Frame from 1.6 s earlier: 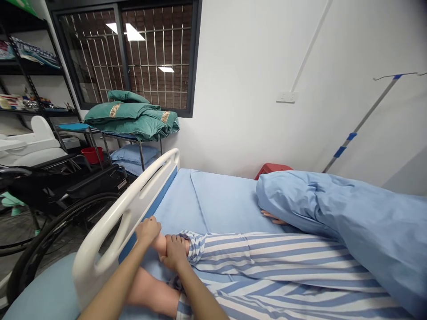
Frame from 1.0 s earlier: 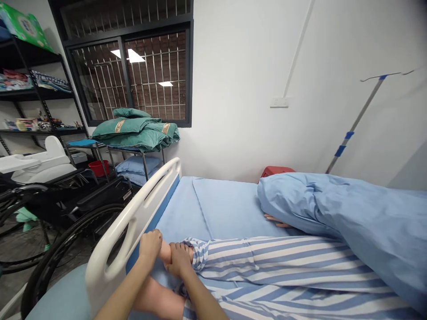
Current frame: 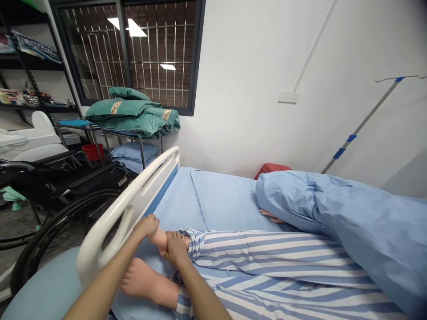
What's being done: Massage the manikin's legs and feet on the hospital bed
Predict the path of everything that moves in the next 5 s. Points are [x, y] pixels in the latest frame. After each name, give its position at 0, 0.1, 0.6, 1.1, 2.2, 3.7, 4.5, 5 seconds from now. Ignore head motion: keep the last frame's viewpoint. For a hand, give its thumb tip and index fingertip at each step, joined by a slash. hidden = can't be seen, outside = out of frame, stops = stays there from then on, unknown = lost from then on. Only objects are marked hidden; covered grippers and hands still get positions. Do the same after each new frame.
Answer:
manikin's bare foot: [143, 280] [143, 280] [138, 289] stops
left hand: [156, 220]/[155, 223] [155, 225]/[152, 232] [133, 255]/[134, 257] [143, 253]/[141, 256] [133, 259]/[134, 262] [133, 262]/[133, 264] [145, 251]/[141, 252] [133, 256]/[131, 263]
right hand: [163, 253]/[167, 236] [164, 253]/[166, 237] [157, 271]/[156, 254] [151, 309]/[156, 274] [150, 307]/[156, 275] [149, 310]/[156, 277] stops

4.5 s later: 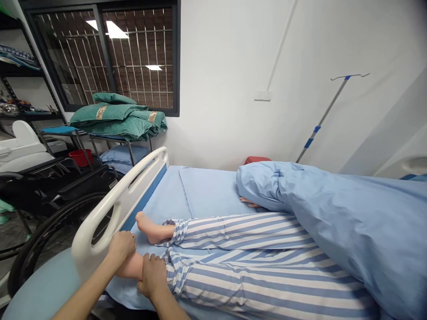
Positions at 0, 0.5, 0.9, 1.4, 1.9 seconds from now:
left hand: [134, 239]/[131, 241] [123, 243]/[122, 250] [119, 249]/[120, 250] [125, 241]/[122, 243] [132, 240]/[127, 245]

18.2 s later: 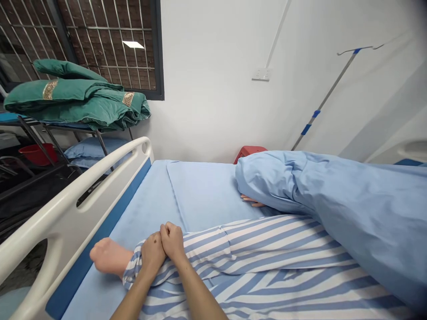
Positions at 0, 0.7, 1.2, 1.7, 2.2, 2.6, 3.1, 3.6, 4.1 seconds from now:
right hand: [165, 223]/[166, 235] [173, 217]/[175, 228] [186, 222]/[187, 233] [200, 214]/[200, 225] [203, 214]/[206, 225] [209, 219]/[206, 227] [210, 220]/[208, 231] [214, 216]/[216, 228] [222, 212]/[223, 224]

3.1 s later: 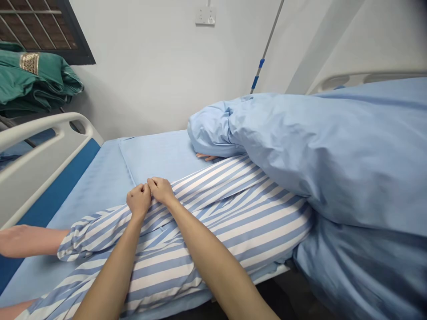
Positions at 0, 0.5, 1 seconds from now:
left hand: [146, 185]/[147, 195] [147, 186]/[148, 195] [156, 172]/[158, 182]
right hand: [148, 179]/[150, 190] [152, 175]/[156, 185] [159, 169]/[163, 179]

